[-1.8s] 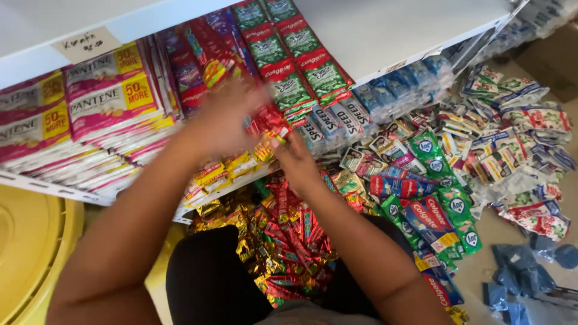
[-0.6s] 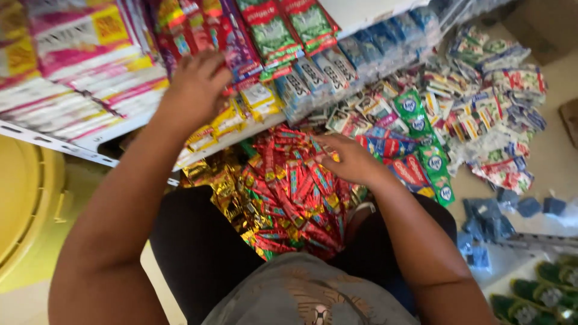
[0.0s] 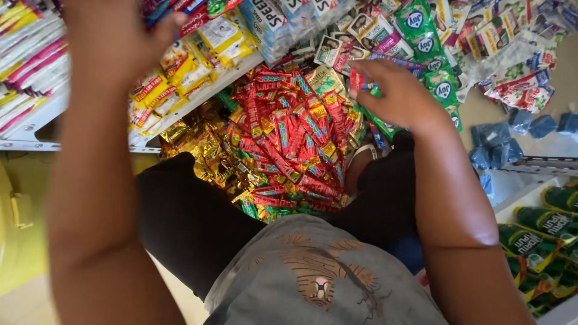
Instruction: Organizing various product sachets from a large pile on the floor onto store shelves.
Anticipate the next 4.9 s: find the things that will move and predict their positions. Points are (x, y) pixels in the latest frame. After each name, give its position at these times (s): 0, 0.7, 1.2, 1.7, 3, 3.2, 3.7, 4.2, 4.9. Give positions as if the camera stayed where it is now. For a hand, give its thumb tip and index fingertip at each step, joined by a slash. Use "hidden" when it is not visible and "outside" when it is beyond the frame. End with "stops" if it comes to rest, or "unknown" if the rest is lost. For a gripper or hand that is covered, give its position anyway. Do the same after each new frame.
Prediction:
red Hapee toothpaste sachet strip: hidden (329, 116) (315, 136) (251, 113) (279, 105) (279, 98) (233, 4) outside outside
left hand: (182, 27)/outside (321, 159)/(331, 139) (279, 132)/(283, 115) (226, 94)/(218, 83) (305, 116)/(285, 93) (304, 112)/(291, 91) outside outside outside
right hand: (354, 95)/(353, 63) (352, 102)/(351, 67) (336, 108)/(330, 75) (301, 128)/(298, 111) (310, 94)/(293, 59) (307, 95)/(299, 47) (287, 98)/(284, 81) (291, 76)/(282, 47) (304, 90)/(294, 53)

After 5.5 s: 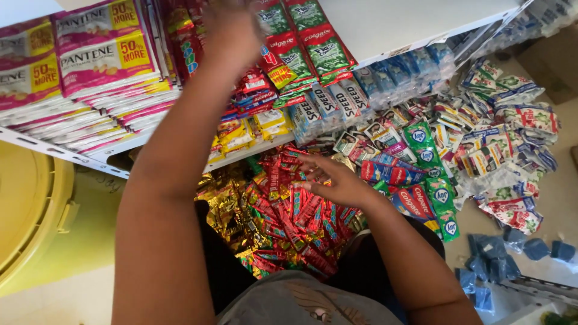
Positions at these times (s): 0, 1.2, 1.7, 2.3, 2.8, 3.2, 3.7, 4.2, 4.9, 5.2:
red Hapee toothpaste sachet strip: (265, 52) hidden hidden (250, 80) stops
blue and red Colgate sachet strip: (390, 172) (390, 172) (390, 172) (390, 172) (390, 172) (390, 172) (390, 172) (390, 172) (400, 127) (369, 130)
right hand: (308, 186)/(301, 156) (315, 192)/(310, 166) (320, 194)/(314, 168) (317, 198)/(309, 174) (315, 200)/(309, 175) (323, 210)/(317, 188) (336, 204)/(331, 181) (407, 175)/(406, 173) (385, 159)/(394, 145) (369, 147)/(373, 143)

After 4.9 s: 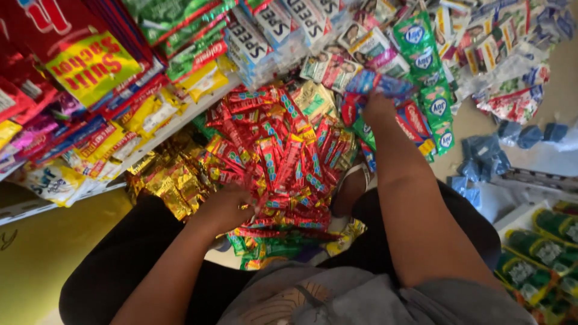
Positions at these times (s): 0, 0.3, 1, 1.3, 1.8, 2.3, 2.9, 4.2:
blue and red Colgate sachet strip: (377, 88) (338, 102) (243, 237) (230, 230) (234, 233) (211, 233) (152, 194) (123, 278)
left hand: (256, 214)/(248, 210) (267, 224)/(262, 193) (197, 200)/(203, 198) (193, 178)/(193, 173) (259, 226)/(250, 169) (247, 201)/(245, 164) outside outside
right hand: (362, 112)/(372, 92) (341, 105)/(346, 97) (322, 197)/(322, 184) (314, 198)/(308, 184) (267, 165)/(258, 159) (247, 202)/(245, 156) (331, 178)/(336, 156) (359, 166)/(343, 143)

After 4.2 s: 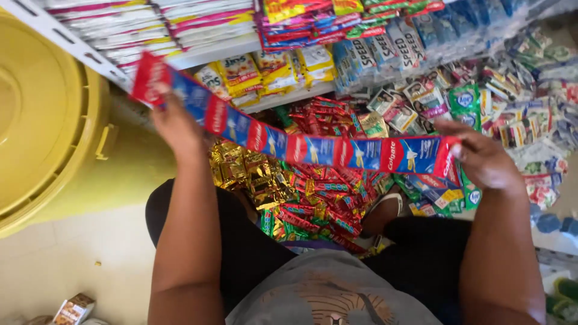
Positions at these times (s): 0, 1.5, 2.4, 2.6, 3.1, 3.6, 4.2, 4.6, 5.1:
blue and red Colgate sachet strip: (294, 147) (307, 87) outside (401, 8) outside outside (350, 2) hidden hidden
left hand: (155, 89)/(162, 84) (278, 62)/(259, 49) outside outside (408, 96)/(465, 54) (384, 30)/(395, 11) (360, 36)/(365, 21) (354, 67)/(384, 34) (310, 178)/(309, 158)
right hand: (453, 150)/(441, 132) (345, 160)/(342, 130) (442, 95)/(431, 92) (422, 76)/(410, 76) (414, 83)/(405, 63) (431, 99)/(431, 83) (494, 117)/(492, 107) outside outside

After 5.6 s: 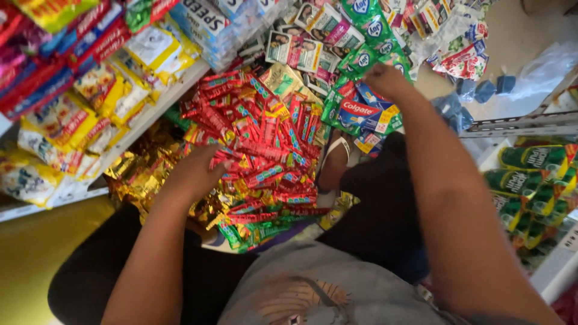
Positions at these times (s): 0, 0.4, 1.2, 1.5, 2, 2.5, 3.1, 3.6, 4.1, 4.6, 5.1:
blue and red Colgate sachet strip: (350, 93) (354, 76) (349, 53) (310, 20) (186, 209) (238, 165) (244, 161) (243, 156) (244, 151) (239, 145) (244, 146)
left hand: (227, 165)/(219, 146) (216, 169)/(209, 154) (222, 158)/(214, 141) (226, 147)/(214, 121) (254, 165)/(255, 114) (237, 149)/(228, 127) (246, 149)/(233, 132) (242, 158)/(233, 138) (244, 155)/(234, 132) (240, 148)/(230, 127) (244, 150)/(234, 123)
right hand: (364, 78)/(368, 76) (349, 97)/(349, 86) (369, 39)/(371, 35) outside (278, 116)/(275, 108) (440, 107)/(438, 107) (377, 131)/(378, 127) (358, 109)/(356, 106) (374, 116)/(370, 111) (353, 101)/(358, 99) (385, 87)/(382, 83)

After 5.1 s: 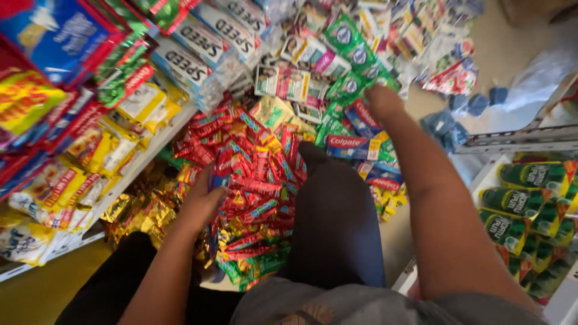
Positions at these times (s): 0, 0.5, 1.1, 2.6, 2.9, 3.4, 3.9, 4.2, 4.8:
blue and red Colgate sachet strip: (218, 194) (211, 196) (205, 189) (183, 210) (170, 205) (176, 198) (177, 204) (178, 210) (193, 271)
blue and red Colgate sachet strip: (364, 117) (369, 110) (358, 110) (232, 186) (220, 220) (236, 230) (222, 179) (220, 141) (212, 139)
left hand: (225, 189)/(214, 161) (219, 192)/(211, 168) (213, 186)/(201, 162) (147, 173)/(176, 162) (105, 168)/(152, 151) (112, 174)/(161, 150) (120, 173)/(163, 145) (188, 186)/(169, 141) (217, 201)/(162, 156)
right hand: (371, 104)/(368, 100) (336, 124)/(340, 109) (364, 106)/(365, 105) (230, 113)/(225, 103) (220, 190)/(218, 184) (212, 208)/(194, 196) (222, 185)/(201, 147) (229, 148)/(218, 128) (221, 132)/(215, 125)

